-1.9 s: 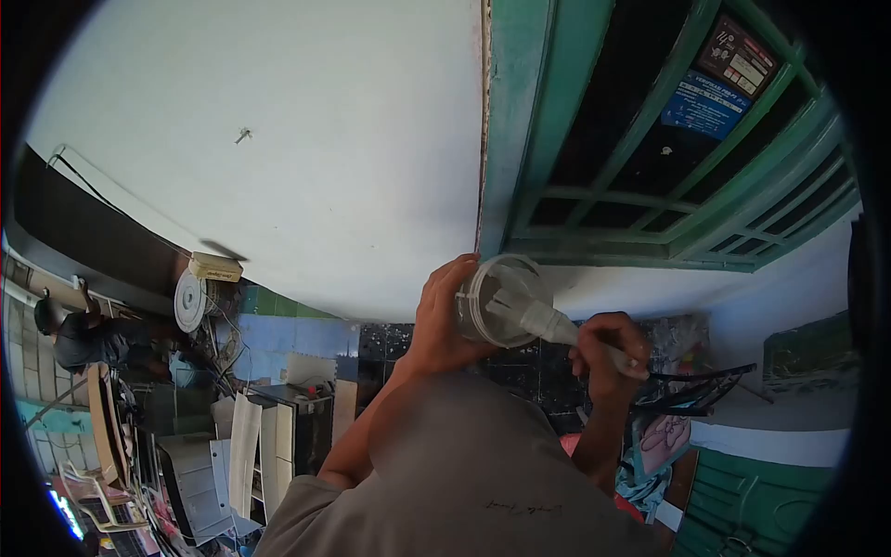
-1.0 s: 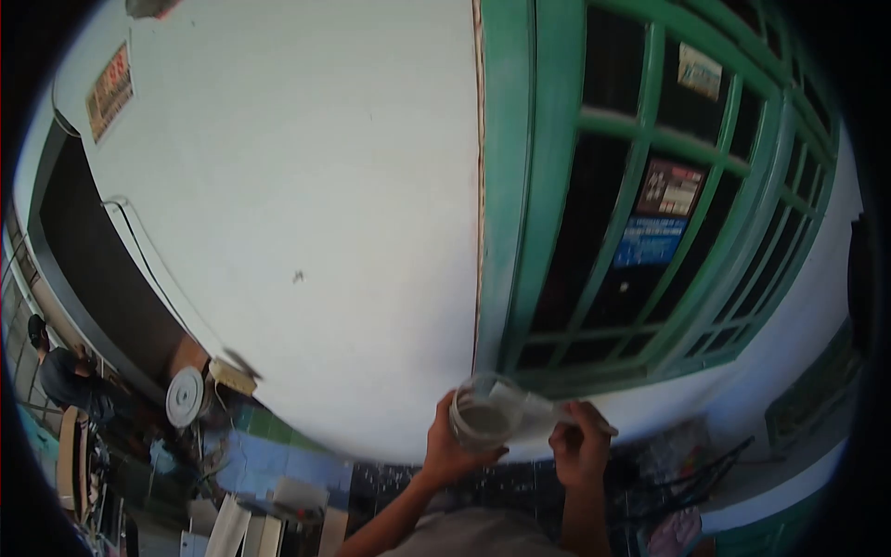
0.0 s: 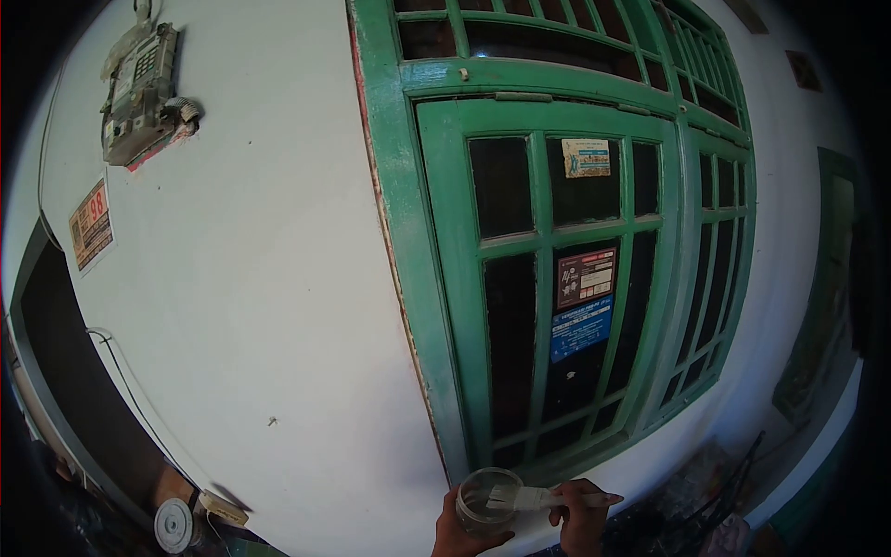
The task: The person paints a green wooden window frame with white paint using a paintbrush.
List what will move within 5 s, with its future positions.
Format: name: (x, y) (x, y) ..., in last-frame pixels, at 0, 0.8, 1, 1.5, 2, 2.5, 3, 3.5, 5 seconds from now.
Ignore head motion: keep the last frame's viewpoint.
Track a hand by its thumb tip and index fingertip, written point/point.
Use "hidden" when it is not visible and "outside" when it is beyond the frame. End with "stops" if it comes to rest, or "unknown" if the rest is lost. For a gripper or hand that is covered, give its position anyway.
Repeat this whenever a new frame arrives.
clear plastic paint jar: (489, 503) (481, 503) (480, 501) (475, 490) (456, 488) (442, 461) (448, 441) (456, 413) (405, 439)
paint-covered paintbrush: (550, 499) (540, 491) (540, 490) (529, 484) (504, 485) (499, 452) (501, 429) (510, 390) (480, 220)
left hand: (513, 535)/(469, 482) (506, 533)/(457, 485) (502, 529)/(456, 484) (494, 522)/(453, 472) (468, 521)/(433, 467) (460, 498)/(419, 437) (473, 480)/(428, 420) (483, 458)/(434, 393) (435, 483)/(390, 422)
right hand: (568, 484)/(556, 490) (555, 479)/(549, 484) (554, 477)/(549, 481) (545, 469)/(539, 474) (521, 473)/(516, 478) (524, 437)/(518, 438) (518, 416)/(513, 417) (519, 384)/(519, 381) (485, 210)/(488, 212)

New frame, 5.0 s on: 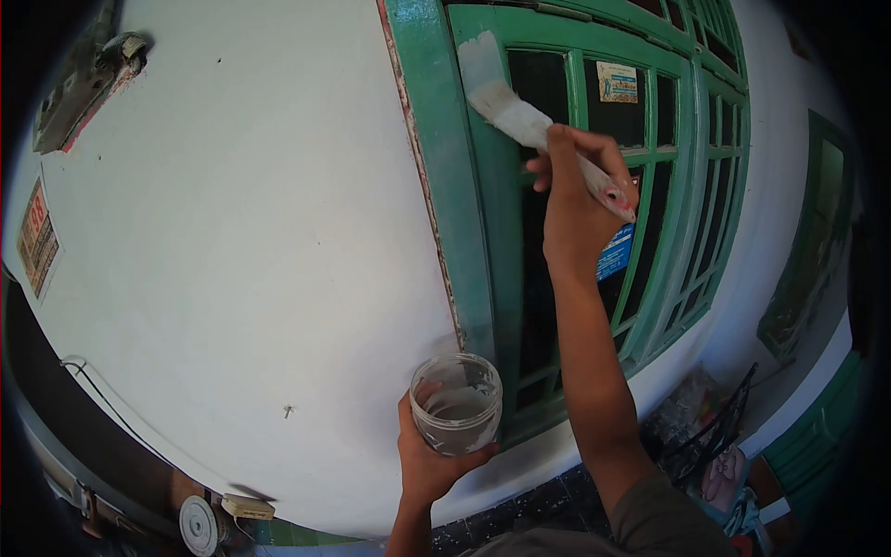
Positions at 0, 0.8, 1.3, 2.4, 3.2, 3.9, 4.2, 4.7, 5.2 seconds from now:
paint-covered paintbrush: (547, 141) (554, 28) (535, 42) (539, 39) (546, 62) (539, 43) (537, 59) (538, 151) (550, 142)
right hand: (556, 129)/(556, 132) (555, 10)/(553, 19) (535, 22)/(532, 33) (538, 22)/(537, 31) (539, 44)/(533, 43) (539, 36)/(534, 31) (537, 55)/(540, 44) (541, 157)/(543, 141) (541, 136)/(544, 138)

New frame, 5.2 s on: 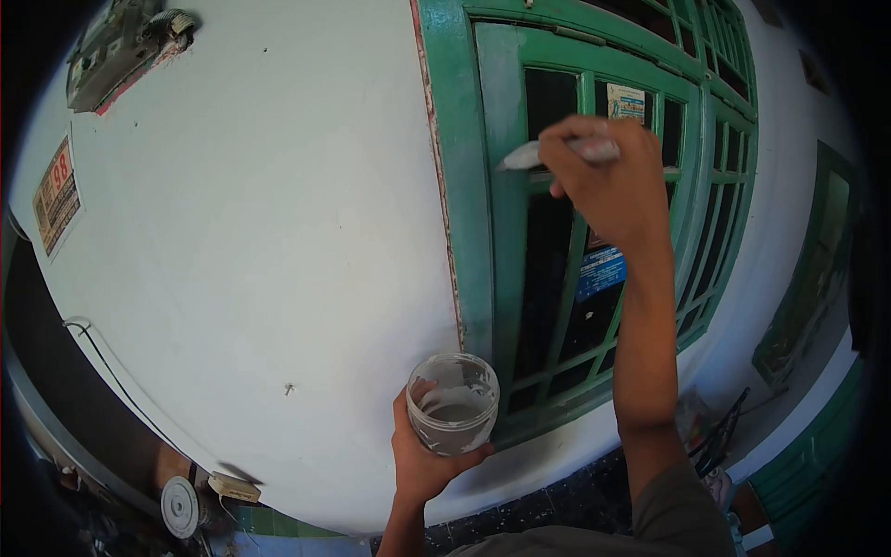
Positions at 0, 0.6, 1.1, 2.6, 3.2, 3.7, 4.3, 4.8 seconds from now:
clear plastic paint jar: (452, 404) (459, 399) (463, 398) (456, 386) stops
paint-covered paintbrush: (554, 153) (543, 176) (560, 200) (581, 157) (572, 56) (541, 285) (567, 152) (538, 316)
left hand: (492, 446)/(426, 382) (501, 441)/(432, 380) (508, 440)/(438, 379) (499, 428)/(433, 368) (500, 430)/(434, 371) (496, 431)/(429, 373) stops
right hand: (546, 147)/(550, 149) (542, 186)/(544, 168) (553, 193)/(555, 201) (576, 166)/(574, 154) (566, 46)/(563, 31) (542, 295)/(545, 279) (559, 145)/(559, 142) (540, 326)/(541, 314)

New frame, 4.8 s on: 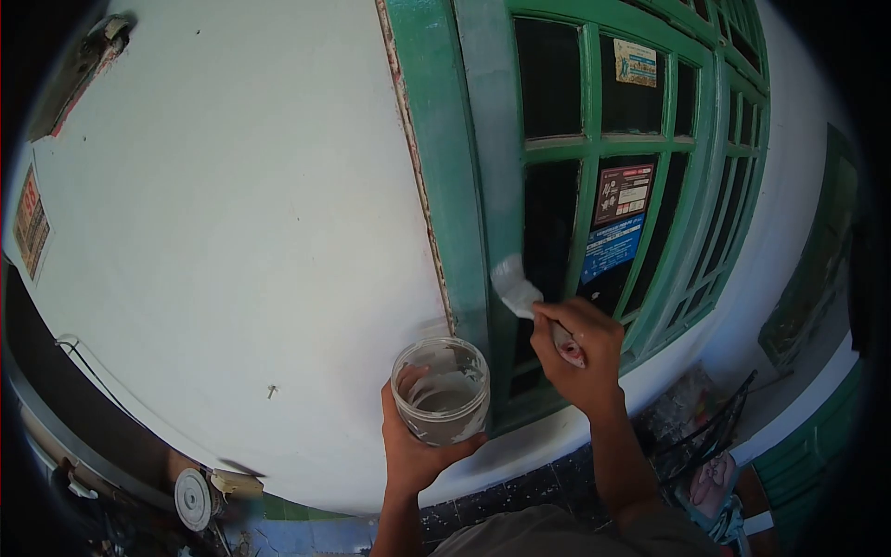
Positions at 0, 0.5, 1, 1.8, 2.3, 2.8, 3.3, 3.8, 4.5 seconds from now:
paint-covered paintbrush: (537, 309) (586, 61) (537, 247) (559, 209) (523, 375) (549, 255) (524, 385) (542, 296) (532, 321)
right hand: (539, 321)/(541, 307) (572, 52)/(568, 56) (536, 264)/(540, 245) (555, 216)/(556, 191) (520, 379)/(521, 369) (550, 248)/(544, 229) (525, 394)/(524, 381) (543, 304)/(542, 282) (525, 320)/(528, 313)

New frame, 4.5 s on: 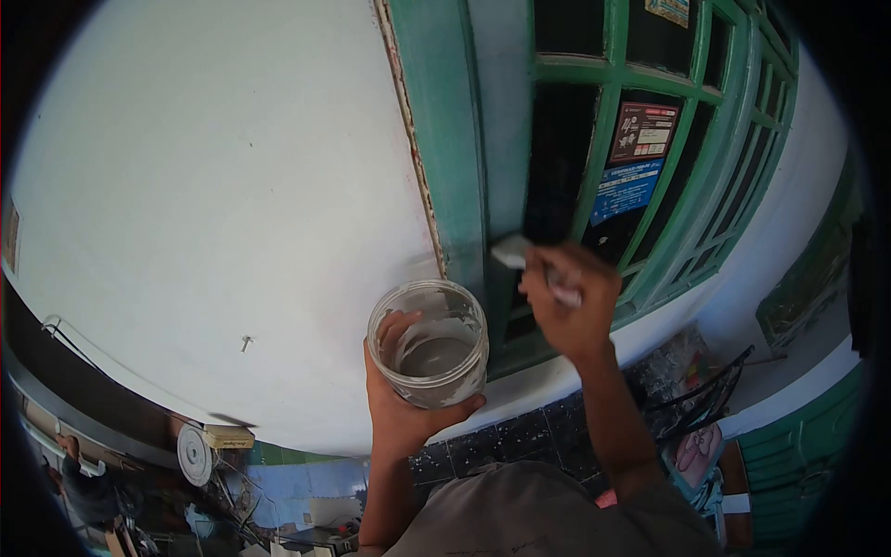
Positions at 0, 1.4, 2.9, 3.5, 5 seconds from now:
clear plastic paint jar: (427, 344) (427, 349) (425, 368) (423, 378) (444, 411)
paint-covered paintbrush: (536, 266) (573, 165) (524, 337) (557, 231) (542, 284)
left hand: (481, 401)/(405, 319) (485, 408)/(410, 322) (476, 423)/(406, 342) (478, 432)/(410, 351) (502, 455)/(414, 387)
right hand: (528, 264)/(532, 256) (568, 155)/(560, 140) (521, 334)/(520, 329) (549, 223)/(548, 211) (535, 281)/(538, 277)

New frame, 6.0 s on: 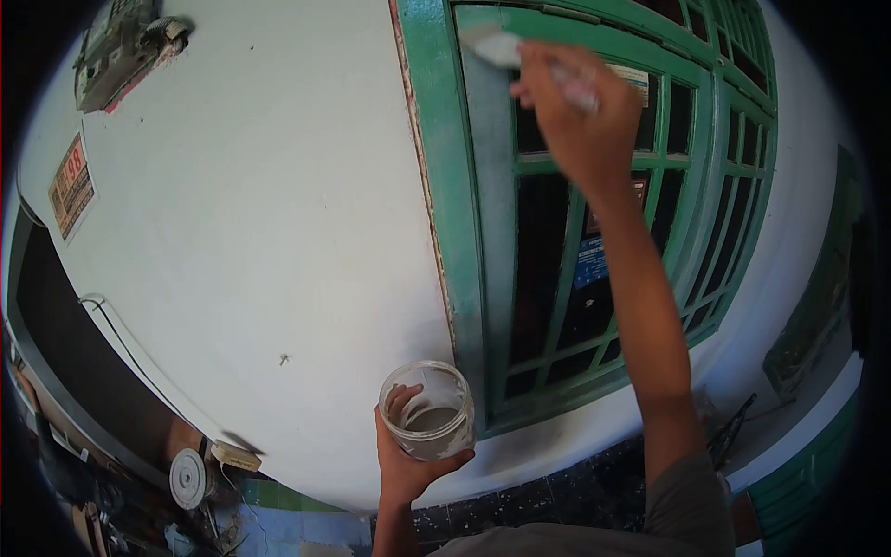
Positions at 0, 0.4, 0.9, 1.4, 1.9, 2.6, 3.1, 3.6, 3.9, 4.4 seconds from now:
clear plastic paint jar: (426, 411) (426, 405) (416, 401) (421, 395) (418, 389) (419, 376) (421, 375) (426, 376) (429, 377) (442, 379)
paint-covered paintbrush: (532, 63) (536, 263) (523, 25) (537, 16) (542, 23) (515, 37) (515, 48) (521, 51) (530, 93) (536, 88)
left hand: (474, 454)/(408, 392) (465, 452)/(408, 385) (458, 449)/(398, 383) (461, 447)/(408, 376) (458, 442)/(409, 369) (459, 428)/(402, 355) (460, 427)/(407, 356) unknown
right hand: (528, 57)/(524, 64) (535, 264)/(533, 260) (509, 4)/(513, 19) (538, 4)/(529, 0) (543, 13)/(531, 12) (516, 39)/(514, 29) (519, 54)/(516, 41) (524, 57)/(521, 47) (529, 87)/(526, 77) (535, 82)/(533, 72)

